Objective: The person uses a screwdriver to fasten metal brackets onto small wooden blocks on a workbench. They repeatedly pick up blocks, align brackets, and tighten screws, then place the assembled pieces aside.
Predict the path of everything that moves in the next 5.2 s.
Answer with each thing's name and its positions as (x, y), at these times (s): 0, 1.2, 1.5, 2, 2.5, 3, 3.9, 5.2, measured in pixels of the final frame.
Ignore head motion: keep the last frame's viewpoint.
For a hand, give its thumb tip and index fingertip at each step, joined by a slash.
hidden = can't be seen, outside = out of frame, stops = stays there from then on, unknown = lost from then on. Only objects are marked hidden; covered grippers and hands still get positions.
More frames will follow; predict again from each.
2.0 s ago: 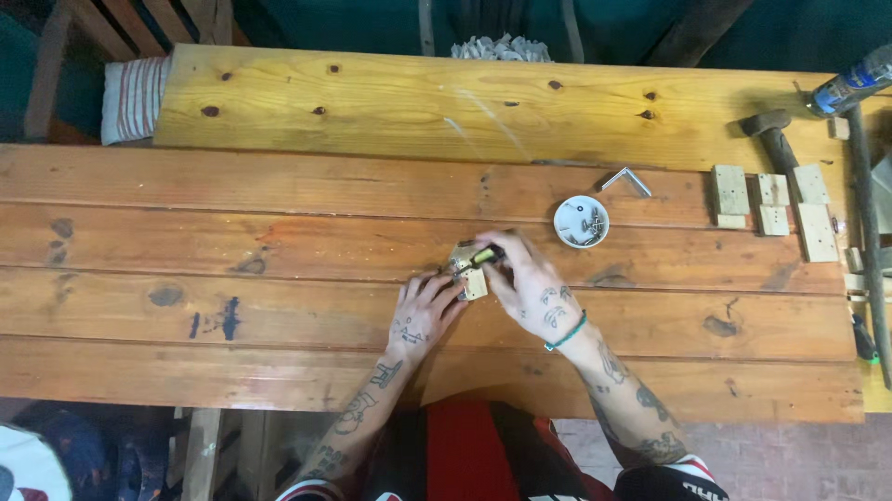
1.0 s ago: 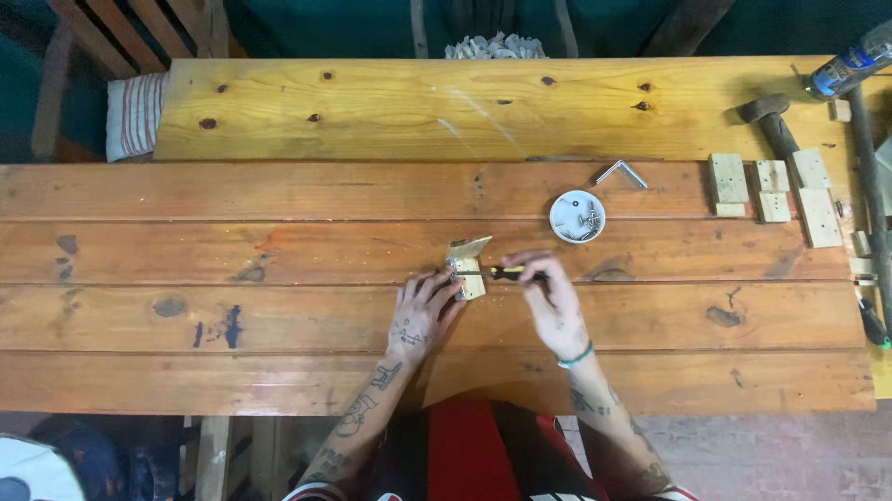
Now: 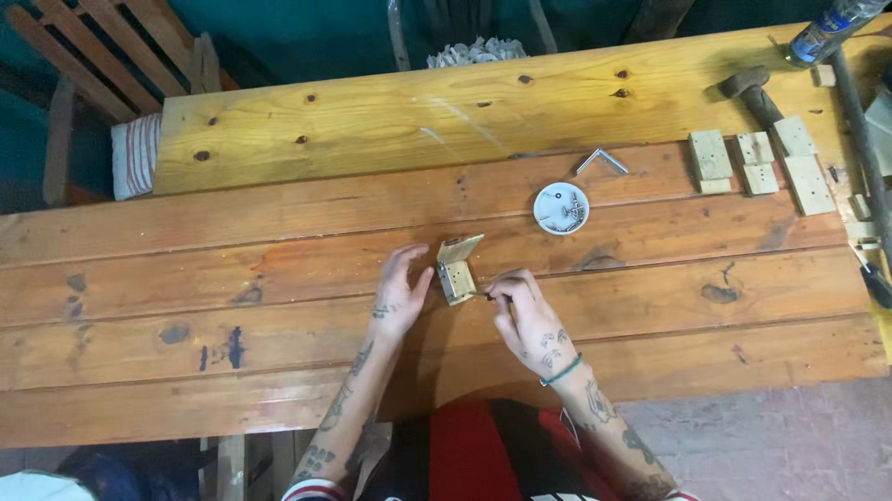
black and yellow screwdriver: (499, 292) (523, 299) (536, 299) (521, 293) (526, 289) (528, 291) (636, 274) (540, 296)
short wooden block: (459, 281) (463, 271) (464, 271) (465, 270) (465, 264) (469, 263) stops
left hand: (434, 273)/(428, 253) (452, 295)/(437, 264) (454, 294)/(441, 262) (446, 296)/(439, 271) (460, 292)/(445, 281) (463, 289)/(450, 272) (464, 290)/(458, 274) (474, 300)/(448, 282)
right hand: (499, 302)/(489, 298) (472, 307)/(470, 306) (462, 307)/(471, 292) (455, 310)/(465, 301) (474, 297)/(469, 299) (468, 301)/(467, 299) (559, 219)/(553, 215) (469, 284)/(474, 277)

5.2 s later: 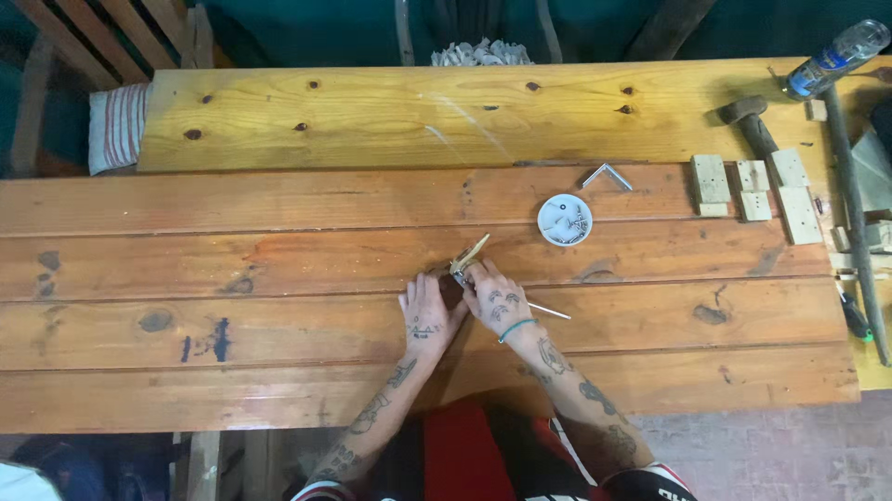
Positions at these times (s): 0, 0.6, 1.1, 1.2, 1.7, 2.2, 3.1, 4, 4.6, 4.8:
black and yellow screwdriver: (537, 306) (541, 305) (545, 306) (545, 302) hidden hidden hidden (542, 270) (576, 327) (586, 307)
long wooden block: (471, 253) (477, 250) (480, 251) (481, 252) (483, 252) (489, 252) (432, 301) (440, 317) (449, 325) (451, 323)
short wooden block: (472, 274) hidden hidden hidden (483, 282) (486, 288) hidden (481, 289) stops
metal angle bracket: (459, 273) (461, 271) (465, 271) (466, 270) (468, 280) (480, 282) (467, 290) (444, 275) (438, 286) (438, 283)
left hand: (471, 306)/(447, 287) (471, 304)/(452, 278) (473, 304)/(452, 276) (475, 304)/(450, 278) (478, 302)/(451, 275) (475, 289)/(464, 270) (475, 299)/(476, 300) (443, 305)/(440, 283) (456, 304)/(444, 274) (454, 303)/(440, 272)
right hand: (467, 289)/(471, 282) (469, 288)/(474, 284) (461, 288)/(477, 281) (460, 286)/(480, 285) (535, 256)/(536, 249) (492, 277)/(502, 264) (484, 289)/(492, 282) (518, 265)/(514, 253) (563, 311)/(567, 305) (555, 303)/(571, 298)

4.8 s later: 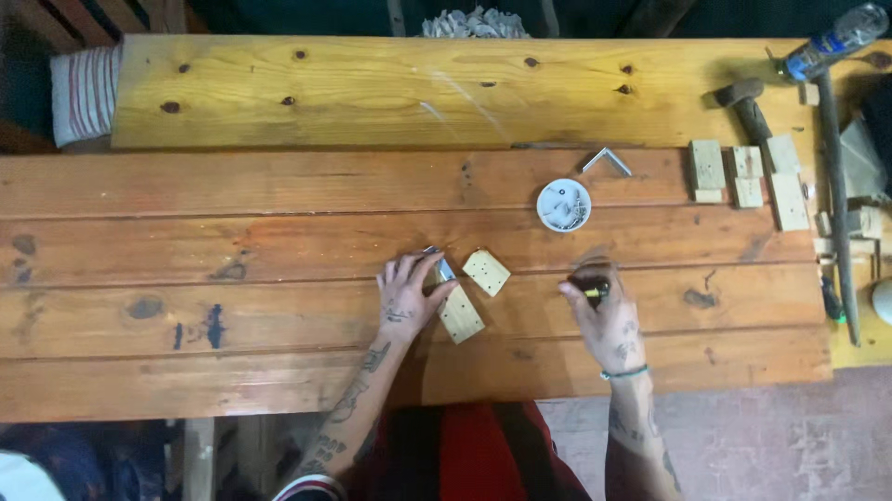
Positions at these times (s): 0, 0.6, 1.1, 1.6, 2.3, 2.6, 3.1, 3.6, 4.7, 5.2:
black and yellow screwdriver: (591, 291) (501, 251) (478, 247) (459, 242) (461, 246) (462, 248) (481, 262) (469, 249) (476, 241) (476, 239)
left hand: (458, 285)/(444, 255) (460, 284)/(445, 246) (458, 281)/(443, 248) (459, 278)/(444, 249) (460, 281)/(444, 249) (461, 282)/(448, 249) (456, 286)/(462, 253) (457, 283)/(445, 260) (460, 280)/(452, 246) (461, 277)/(450, 246)
right hand: (561, 287)/(576, 281) (501, 249)/(501, 238) (474, 243)/(479, 228) (441, 255)/(462, 239) (455, 270)/(447, 260) (449, 265)/(456, 229) (475, 270)/(488, 249) (463, 255)/(462, 240) (460, 256)/(461, 243) (477, 234)/(475, 227)

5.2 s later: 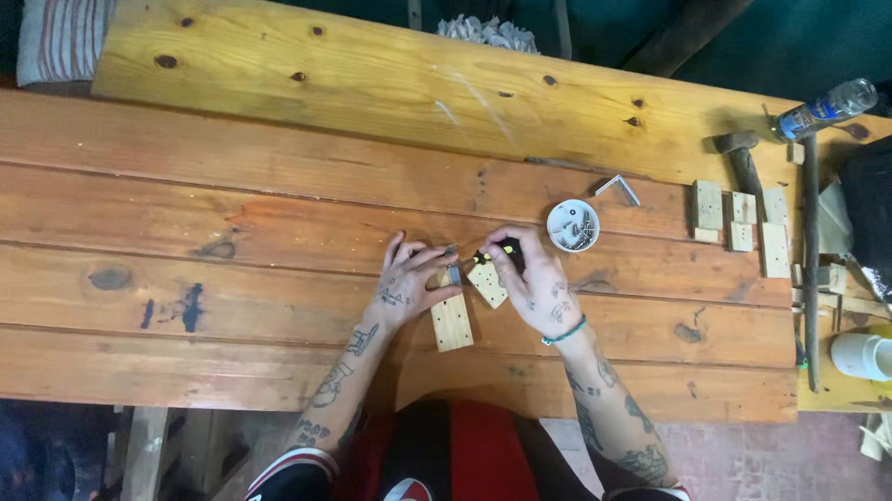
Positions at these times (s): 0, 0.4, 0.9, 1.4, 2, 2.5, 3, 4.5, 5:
black and yellow screwdriver: (495, 253) (481, 254) (478, 249) (469, 242) (477, 238) (481, 232) (480, 237) (460, 281) (460, 295)
left hand: (463, 288)/(455, 256) (460, 290)/(454, 256) (460, 288)/(454, 256) (453, 271)/(453, 261) (457, 271)/(453, 264) (458, 272)/(455, 258) (459, 276)/(455, 263) (451, 292)/(450, 285) (454, 295)/(455, 283)
right hand: (497, 248)/(495, 240) (475, 254)/(475, 244) (476, 246)/(477, 234) (474, 242)/(468, 215) (461, 249)/(462, 231) (474, 242)/(467, 216) (465, 239)/(476, 216) (440, 292)/(434, 270) (449, 271)/(451, 263)

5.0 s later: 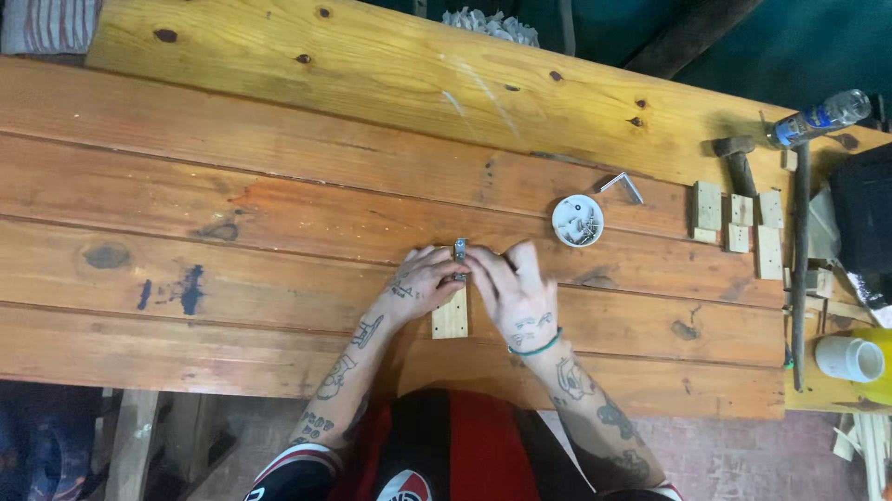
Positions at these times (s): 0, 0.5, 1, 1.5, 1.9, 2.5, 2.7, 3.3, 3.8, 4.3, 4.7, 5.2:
black and yellow screwdriver: (478, 282) (477, 295) (488, 264) (503, 262) (504, 256) (502, 249) (508, 250) (500, 259) (514, 259) (504, 259) (510, 254) (512, 268)
right hand: (468, 257)/(469, 249) (464, 289)/(479, 266) (469, 268)/(476, 248) (499, 272)/(498, 246) (496, 263)/(489, 246) (491, 258)/(507, 227) (511, 266)/(496, 256) (517, 272)/(505, 248) (510, 256)/(509, 244) (533, 270)/(506, 252) (511, 260)/(510, 246) (494, 269)/(505, 255)

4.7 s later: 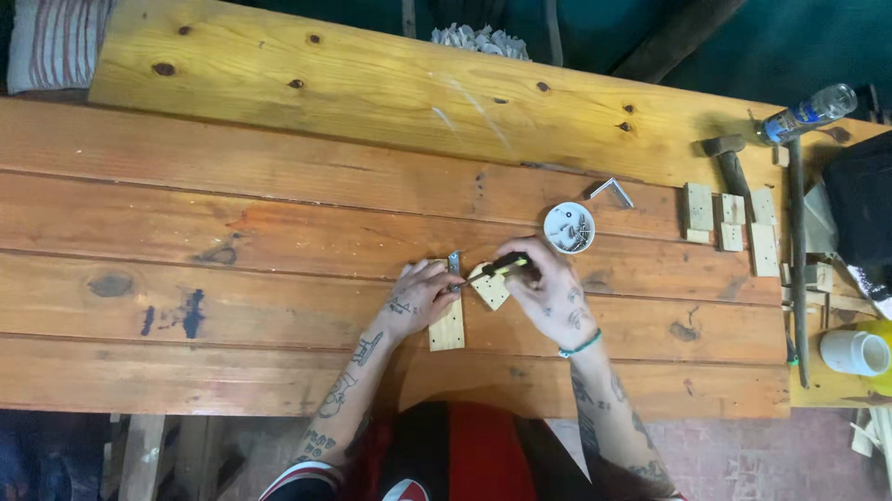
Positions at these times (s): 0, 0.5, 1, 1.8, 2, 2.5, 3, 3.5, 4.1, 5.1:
black and yellow screwdriver: (498, 266) (501, 279) (510, 281) (602, 323) (633, 333) (639, 343) (591, 321) (534, 299) (546, 332) (598, 291)
long wooden block: (446, 313) (452, 314) (467, 312) (502, 311) (502, 311) (502, 311) (487, 328) (475, 325) (497, 314) (497, 314)
left hand: (457, 298)/(458, 287) (463, 298)/(457, 291) (474, 291)/(463, 289) (483, 276)/(464, 303) (509, 277)/(500, 293) (550, 280)/(558, 270) (459, 292)/(468, 280) (470, 281)/(468, 277) (497, 290)/(491, 285) (551, 245)/(553, 243)
right hand: (498, 272)/(497, 259) (483, 282)/(494, 267) (508, 296)/(500, 275) (606, 329)/(609, 320) (636, 340)/(640, 330) (653, 346)/(658, 333) (627, 317)/(625, 302) (542, 309)/(544, 290) (551, 346)/(558, 331) (627, 294)/(636, 286)

